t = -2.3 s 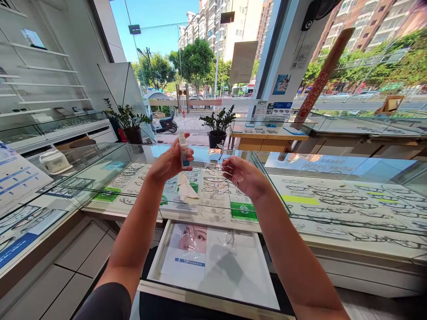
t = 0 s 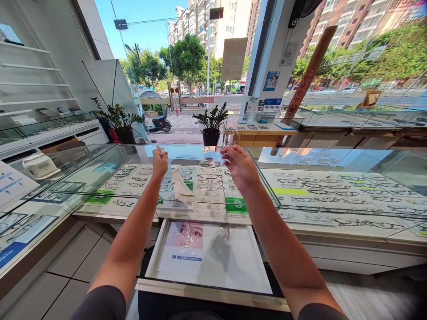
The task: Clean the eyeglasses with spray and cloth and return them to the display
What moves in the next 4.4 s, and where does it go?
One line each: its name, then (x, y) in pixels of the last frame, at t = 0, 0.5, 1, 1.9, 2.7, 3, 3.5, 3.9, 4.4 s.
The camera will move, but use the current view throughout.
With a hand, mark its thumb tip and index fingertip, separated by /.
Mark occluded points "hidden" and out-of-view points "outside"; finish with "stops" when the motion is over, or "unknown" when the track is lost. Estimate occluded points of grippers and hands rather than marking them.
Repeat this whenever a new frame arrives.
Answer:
small white spray bottle: (159, 151) (158, 164) stops
beige cleaning cloth: (181, 187) (181, 187) (181, 187) hidden (204, 180) (211, 182) (211, 183) (210, 179) (211, 183)
thin metal-rimmed eyeglasses: (228, 145) (226, 145) (227, 145) (224, 145) (221, 149) (217, 150) (218, 148) (215, 148) (212, 147)
left hand: (167, 155)/(164, 150) (163, 167)/(160, 164) (164, 163)/(151, 155) unknown
right hand: (225, 147)/(227, 153) (224, 148)/(226, 152) (224, 148)/(226, 153) (224, 148)/(226, 152) (222, 148)/(222, 153) (218, 150)/(217, 156) (222, 149)/(220, 154) (218, 150)/(216, 156) (215, 152)/(215, 158)

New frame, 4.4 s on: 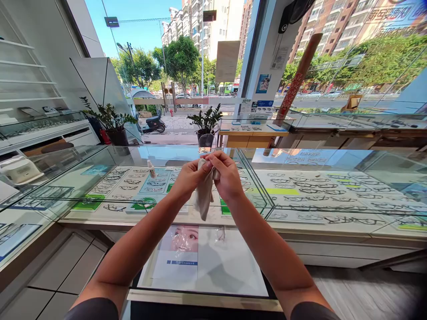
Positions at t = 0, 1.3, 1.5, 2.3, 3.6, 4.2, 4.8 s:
beige cleaning cloth: (205, 187) (193, 180) (184, 176) (184, 177) (194, 176) (181, 175) (169, 180)
thin metal-rimmed eyeglasses: (206, 150) (209, 152) (203, 154) (199, 162) (202, 156) (204, 157) (206, 161)
left hand: (215, 161)/(212, 170) (203, 161)/(202, 167) (187, 149)/(189, 157) (200, 166)/(197, 161) (205, 161)/(200, 156) (185, 147)/(183, 158) (174, 162)/(171, 166)
right hand: (209, 155)/(209, 160) (214, 152)/(213, 158) (209, 157)/(210, 162) (197, 167)/(198, 171) (204, 164)/(203, 169) (209, 160)/(207, 166) (215, 158)/(214, 165)

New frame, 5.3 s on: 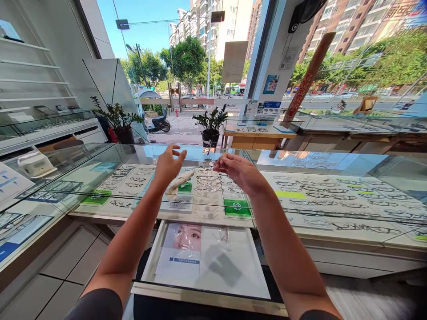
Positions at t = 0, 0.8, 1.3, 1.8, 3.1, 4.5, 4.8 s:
thin metal-rimmed eyeglasses: (211, 162) (210, 164) (206, 150) (206, 150) (209, 146) (203, 148) (205, 147)
left hand: (185, 151)/(180, 150) (212, 176)/(206, 155) (202, 157)/(187, 138) (202, 157)/(190, 139) (198, 151)/(185, 138) (197, 152)/(181, 140) (197, 152)/(182, 140)
right hand: (221, 158)/(221, 165) (221, 162)/(220, 171) (222, 161)/(229, 145) (225, 156)/(232, 139) (225, 151)/(234, 136) (220, 153)/(228, 141) (221, 153)/(229, 141)

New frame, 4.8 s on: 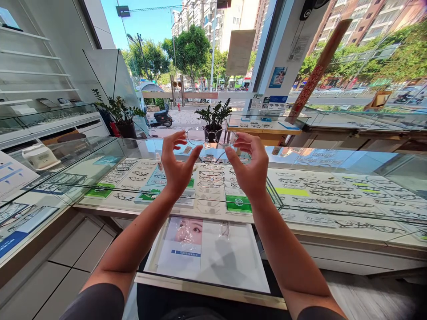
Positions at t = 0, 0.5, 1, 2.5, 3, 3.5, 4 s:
thin metal-rimmed eyeglasses: (209, 141) (214, 141) (212, 142) (214, 147) (212, 164) (202, 174) (221, 144)
left hand: (202, 146)/(186, 134) (204, 148)/(187, 136) (205, 153)/(182, 136) (208, 155)/(187, 142) (201, 151)/(206, 150) (207, 161)/(207, 167) (199, 167)/(198, 170)
right hand: (227, 148)/(235, 135) (228, 150)/(237, 132) (241, 142)/(237, 136) (244, 140)/(238, 139) (224, 155)/(222, 152) (210, 172)/(206, 172) (222, 148)/(222, 150)

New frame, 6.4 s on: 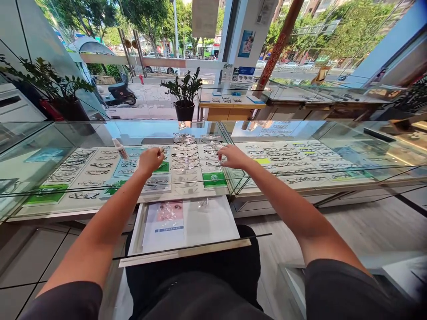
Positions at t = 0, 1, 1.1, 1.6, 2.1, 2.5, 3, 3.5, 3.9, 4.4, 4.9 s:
dark thin-framed eyeglasses: (213, 156) (210, 189) (208, 201) hidden hidden hidden hidden hidden (217, 155) hidden hidden
right hand: (221, 164)/(220, 161) (224, 191)/(224, 189) (223, 205)/(223, 203) (217, 180)/(216, 181) (218, 177)/(217, 178) (219, 176)/(217, 175) (208, 172)/(211, 172) (208, 174)/(210, 173) (202, 206)/(196, 212) (218, 151)/(218, 150) (218, 151)/(217, 153)

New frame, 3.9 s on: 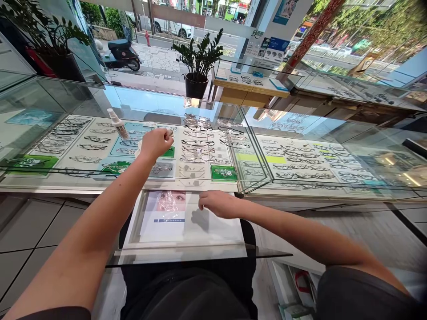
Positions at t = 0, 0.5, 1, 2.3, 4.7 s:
dark thin-framed eyeglasses: (234, 140) (234, 140) (229, 138) (200, 184) (203, 170)
right hand: (209, 204)/(201, 209) (237, 143)/(237, 141) (234, 142)/(232, 144) (209, 184)/(205, 186) (209, 177)/(205, 175)

